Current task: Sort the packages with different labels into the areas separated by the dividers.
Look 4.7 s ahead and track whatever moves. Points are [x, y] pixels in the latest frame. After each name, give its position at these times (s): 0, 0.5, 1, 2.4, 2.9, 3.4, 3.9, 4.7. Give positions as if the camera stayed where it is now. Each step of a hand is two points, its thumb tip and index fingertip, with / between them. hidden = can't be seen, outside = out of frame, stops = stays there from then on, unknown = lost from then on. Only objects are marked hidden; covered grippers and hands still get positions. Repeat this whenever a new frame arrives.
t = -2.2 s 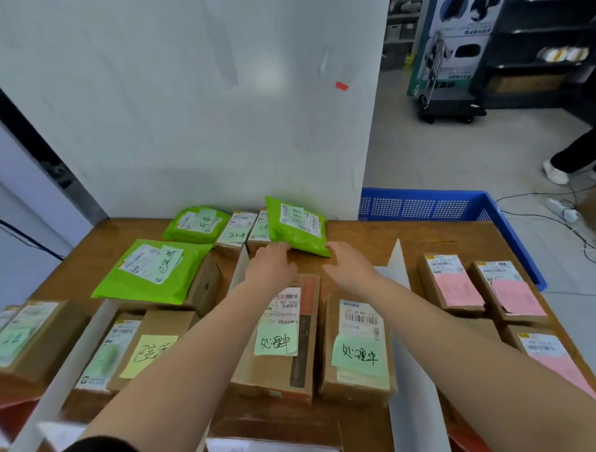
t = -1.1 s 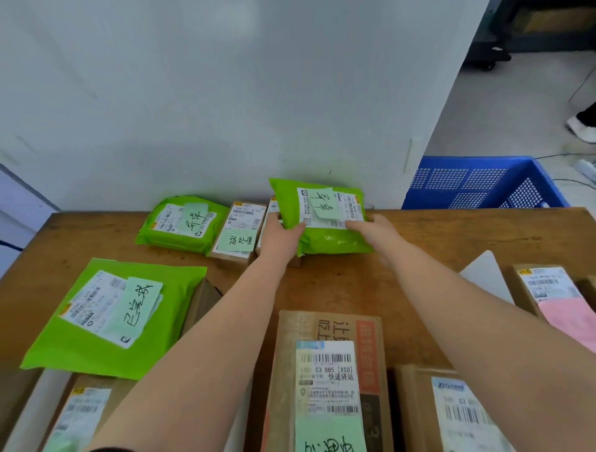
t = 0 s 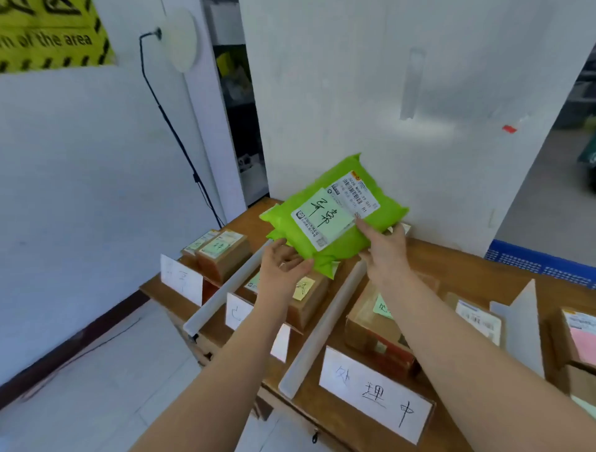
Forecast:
larger green mailer bag with 异常 note: [335, 216] [218, 236] [161, 237] [257, 215] [254, 224] stops
left hand: [312, 261]/[288, 240] [173, 253]/[165, 242] [128, 248]/[122, 243] [243, 211]/[243, 213] [244, 218]/[244, 215] [236, 228]/[242, 223] [215, 241]/[221, 236] [245, 235]/[253, 231]
right hand: [355, 220]/[375, 213] [241, 229]/[252, 218] [178, 224]/[184, 223] [259, 213]/[273, 216] [260, 224]/[270, 223] [247, 239]/[262, 231] [232, 256]/[242, 254] [242, 256]/[239, 255]

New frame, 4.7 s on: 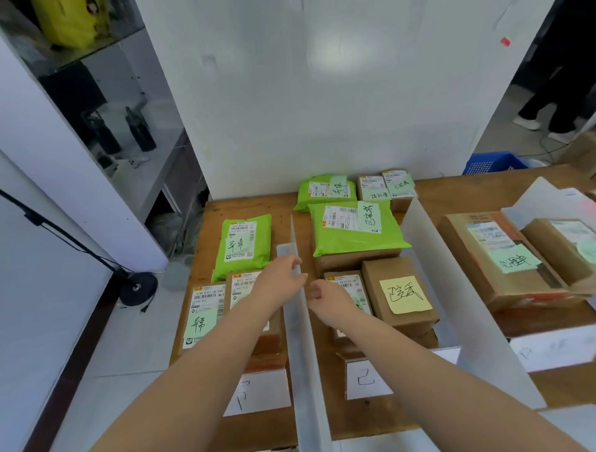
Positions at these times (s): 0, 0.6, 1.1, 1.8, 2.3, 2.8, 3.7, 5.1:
smaller green mailer bag with 异常 note: [327, 191] [327, 191] [327, 191] [328, 197] [332, 201] [332, 178] [312, 208] [219, 236]
left hand: [305, 270]/[299, 258] [354, 212]/[341, 198] [334, 183]/[325, 177] [316, 197]/[298, 186] [308, 189]/[305, 178] [311, 166]/[306, 158] [310, 226]/[271, 196] [206, 244]/[200, 229]
right hand: [314, 301]/[308, 302] [386, 215]/[376, 197] [357, 182]/[356, 174] [329, 195]/[335, 184] [335, 193]/[338, 189] [340, 164]/[340, 163] [334, 200]/[336, 182] [230, 240]/[237, 224]

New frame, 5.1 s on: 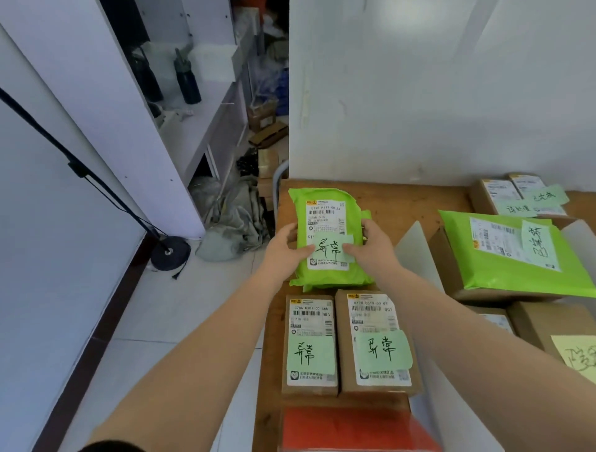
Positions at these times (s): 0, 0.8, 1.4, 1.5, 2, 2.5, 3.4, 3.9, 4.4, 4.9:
smaller green mailer bag with 异常 note: [327, 237] [312, 246] [309, 250] stops
small cardboard box with green 待处理 note: [501, 198] [501, 198] [501, 198] [501, 198] [501, 198] [501, 198] [501, 198] [501, 198] [494, 203] [512, 178]
left hand: [312, 246]/[299, 223] [304, 256]/[292, 235] [304, 258]/[296, 245] [303, 257]/[295, 246] [316, 242]/[305, 217] [573, 278]/[553, 228] outside/[576, 191] [512, 197]/[500, 186] [488, 205]/[476, 203] [504, 186]/[488, 168]
right hand: [343, 245]/[350, 224] [324, 260]/[336, 237] [320, 264]/[335, 251] [320, 263]/[337, 249] [362, 242]/[367, 221] outside outside [534, 209]/[528, 196] [508, 206]/[508, 199] [524, 193]/[525, 181]

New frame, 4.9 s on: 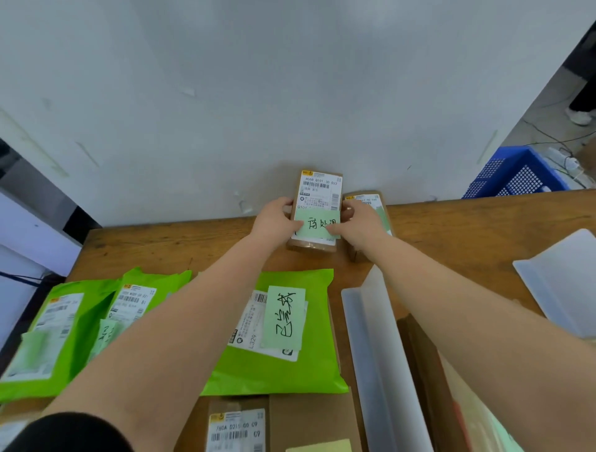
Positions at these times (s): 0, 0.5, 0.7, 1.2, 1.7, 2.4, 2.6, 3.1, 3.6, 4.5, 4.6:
small cardboard box with green 待处理 note: [317, 210] [343, 203] [418, 297] outside outside outside outside outside outside outside [595, 218]
left hand: [301, 223]/[292, 200] [313, 249]/[293, 203] [388, 414]/[360, 330] outside outside outside outside outside outside outside outside
right hand: [327, 228]/[334, 210] [374, 251]/[386, 191] [486, 391]/[490, 292] unknown

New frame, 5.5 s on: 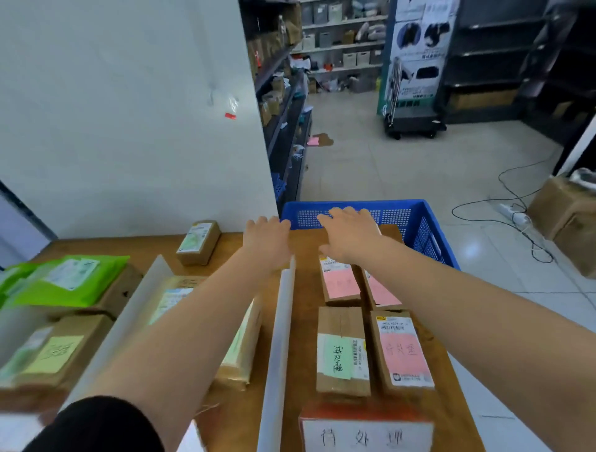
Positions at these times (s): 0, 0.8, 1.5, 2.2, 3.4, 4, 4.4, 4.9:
small cardboard box with green 已完成 note: [197, 240] [197, 240] [197, 240] [197, 240] [141, 212] outside outside outside
left hand: [288, 240]/[285, 224] [78, 328]/[84, 300] [69, 262]/[74, 247] [176, 238]/[176, 230] [100, 224]/[99, 214] outside outside outside
right hand: [322, 241]/[319, 214] [136, 325]/[139, 292] [95, 273]/[112, 251] [182, 242]/[195, 235] [127, 223]/[142, 211] outside outside outside

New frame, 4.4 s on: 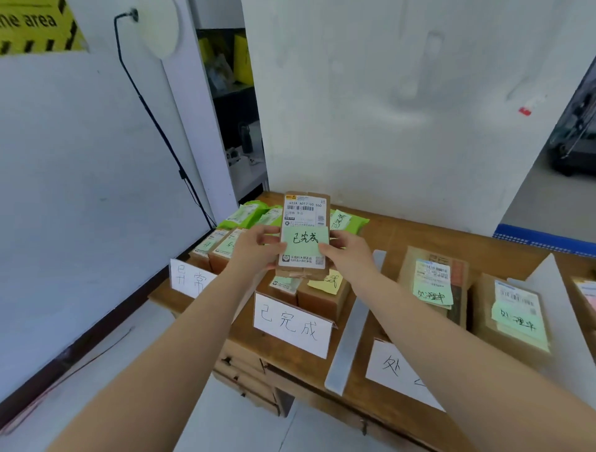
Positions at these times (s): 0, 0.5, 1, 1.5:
small cardboard box with green 已完成 note: [304, 234] [288, 241] [292, 257] [293, 267]
left hand: [285, 244]/[282, 232] [268, 243]/[268, 234] [273, 253]/[275, 247] [274, 261]/[278, 258]
right hand: [321, 245]/[320, 233] [295, 247]/[294, 245] [295, 259]/[298, 262] [297, 265]/[301, 270]

